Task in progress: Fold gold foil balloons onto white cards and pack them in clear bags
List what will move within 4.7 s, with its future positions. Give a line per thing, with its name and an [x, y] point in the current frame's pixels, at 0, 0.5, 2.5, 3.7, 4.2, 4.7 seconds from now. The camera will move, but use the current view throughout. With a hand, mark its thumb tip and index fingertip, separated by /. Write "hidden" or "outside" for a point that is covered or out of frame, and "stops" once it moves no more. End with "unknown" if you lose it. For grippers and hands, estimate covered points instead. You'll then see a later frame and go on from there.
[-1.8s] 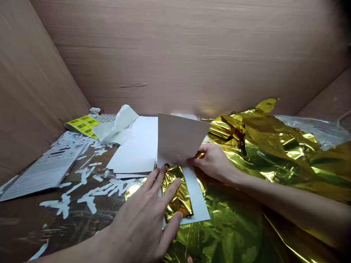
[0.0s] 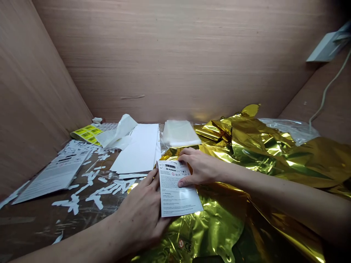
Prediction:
white folding card with printed back: [179, 190] [177, 191] [183, 208] [174, 197] [171, 204] [171, 200]
left hand: [177, 210]/[191, 196] [170, 174]/[167, 162] [150, 218]/[149, 205] [168, 135]/[161, 138] [170, 131]/[162, 134] [166, 118]/[165, 121]

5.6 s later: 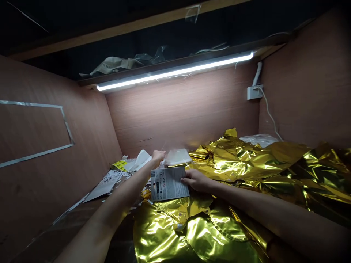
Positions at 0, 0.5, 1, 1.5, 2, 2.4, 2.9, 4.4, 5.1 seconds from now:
white folding card with printed back: [169, 183] [168, 185] [171, 180] [182, 178] [179, 177] [180, 173] [179, 168] [179, 163] [178, 162]
clear plastic bag: [171, 152] [170, 152] [149, 152] [152, 165] [155, 164] [153, 162] [158, 165] [162, 162] [168, 161]
right hand: [181, 182]/[185, 184] [180, 182]/[184, 185] [181, 178]/[185, 182] [190, 170]/[196, 173] [189, 170]/[194, 173] [191, 166]/[196, 172] [190, 164]/[193, 170] [183, 166]/[184, 165] [182, 165]/[184, 166]

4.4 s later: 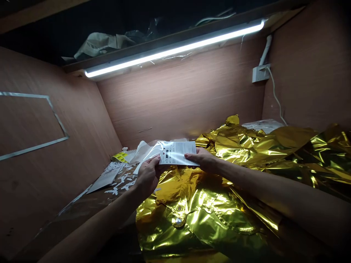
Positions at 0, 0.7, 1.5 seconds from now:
white folding card with printed back: [179, 153] [178, 152] [162, 155]
left hand: [161, 157]/[164, 153] [166, 158]/[169, 153] [176, 160]/[180, 162]

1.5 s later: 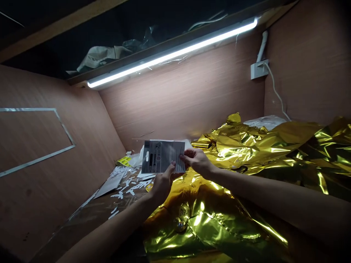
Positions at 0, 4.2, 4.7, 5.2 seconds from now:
white folding card with printed back: [163, 157] [171, 155] [171, 155] [168, 154]
clear plastic bag: [163, 157] [172, 155] [172, 155] [169, 154]

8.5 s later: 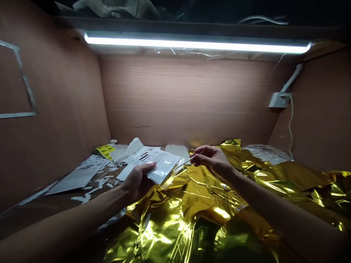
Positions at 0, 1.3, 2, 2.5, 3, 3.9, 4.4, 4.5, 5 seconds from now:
white folding card with printed back: [157, 164] [154, 183] [155, 186] [155, 180] [153, 178] [155, 181] [154, 184] [155, 182] [149, 196]
clear plastic bag: [158, 165] [156, 184] [156, 187] [155, 181] [153, 179] [155, 182] [154, 185] [155, 183] [149, 197]
thin white straw: [185, 162] [183, 171] hidden hidden hidden hidden hidden hidden hidden
left hand: [157, 165]/[157, 164] [167, 196]/[175, 198] [160, 197]/[167, 191] [156, 188]/[163, 182] [156, 191]/[166, 175] [160, 199]/[169, 185] [161, 204]/[170, 185] [160, 197]/[167, 179] [142, 168]/[140, 161]
right hand: [195, 157]/[195, 154] [188, 175]/[188, 169] [189, 188]/[177, 181] [183, 200]/[171, 195] [177, 201]/[166, 189] [177, 200]/[175, 172] [179, 201]/[170, 188] [179, 200]/[170, 188] [173, 209]/[164, 202]

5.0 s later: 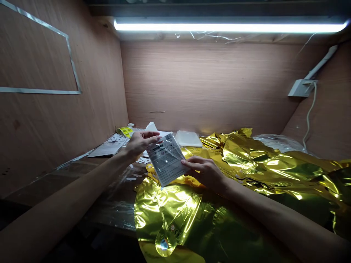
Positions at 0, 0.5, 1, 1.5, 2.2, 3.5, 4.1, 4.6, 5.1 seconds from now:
white folding card with printed back: [167, 159] [165, 163] [166, 162] [169, 151] [170, 152] [181, 151] [172, 145] [176, 151] [179, 162]
clear plastic bag: [167, 160] [165, 164] [166, 163] [169, 152] [171, 155] [181, 152] [172, 146] [176, 152] [179, 163]
left hand: [162, 137]/[159, 135] [162, 142]/[155, 139] [163, 139]/[160, 137] [167, 143]/[172, 142] [172, 149]/[177, 146] [181, 163]/[185, 163] [169, 152]/[174, 149] [172, 156]/[178, 157] [179, 173]/[177, 178]
right hand: [186, 170]/[179, 163] [185, 172]/[177, 166] [185, 172]/[178, 166] [185, 168]/[182, 159] [187, 166]/[182, 153] [176, 173]/[176, 176] [220, 135]/[221, 139] [191, 162]/[184, 162] [189, 170]/[188, 174]

